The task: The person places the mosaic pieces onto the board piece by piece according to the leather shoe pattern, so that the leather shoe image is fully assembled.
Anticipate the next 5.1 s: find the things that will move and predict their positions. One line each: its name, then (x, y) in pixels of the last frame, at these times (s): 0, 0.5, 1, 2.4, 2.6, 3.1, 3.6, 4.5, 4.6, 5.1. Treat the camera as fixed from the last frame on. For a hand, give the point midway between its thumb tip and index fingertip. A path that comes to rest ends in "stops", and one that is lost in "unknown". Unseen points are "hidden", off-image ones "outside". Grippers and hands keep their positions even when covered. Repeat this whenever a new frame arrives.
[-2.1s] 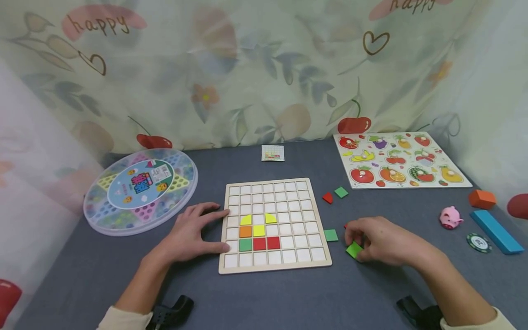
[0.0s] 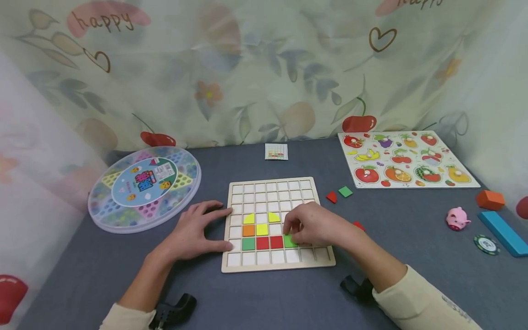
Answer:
green square tile: (334, 235) (334, 235) (334, 235) (311, 238) (304, 240) stops
right hand: (289, 235) (301, 230) (323, 229) (309, 231) (303, 234) (301, 235) (316, 216) (340, 190) stops

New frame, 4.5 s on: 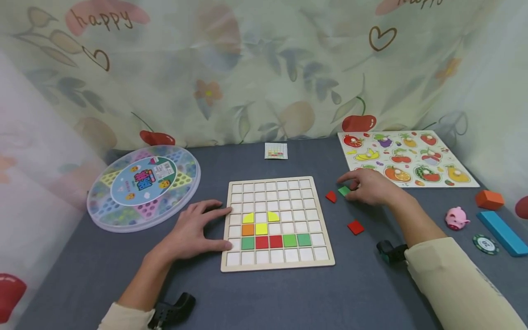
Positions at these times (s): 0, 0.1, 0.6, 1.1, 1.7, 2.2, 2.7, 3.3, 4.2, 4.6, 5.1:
green square tile: (344, 191) (344, 191) (345, 193) (338, 193) (307, 201) (282, 216) (274, 228) stops
right hand: (340, 189) (339, 190) (342, 192) (334, 189) (304, 198) (284, 212) (276, 223) (274, 225) (306, 215) (326, 222) (348, 226)

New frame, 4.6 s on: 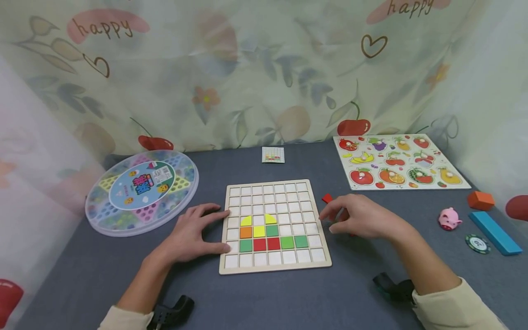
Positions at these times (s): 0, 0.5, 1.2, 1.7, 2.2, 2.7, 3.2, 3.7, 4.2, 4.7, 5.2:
red square tile: (351, 228) (351, 228) (340, 221) (311, 219) (289, 228) (285, 230) stops
red trapezoid tile: (328, 198) (328, 198) (328, 198) (328, 198) (328, 198) (328, 198) (327, 198) (327, 198) (326, 198) (305, 218) (298, 228)
right hand: (323, 223) (344, 228) (336, 218) (307, 216) (287, 221) (283, 224) (299, 212) (321, 199) (323, 198) (302, 215) (296, 223)

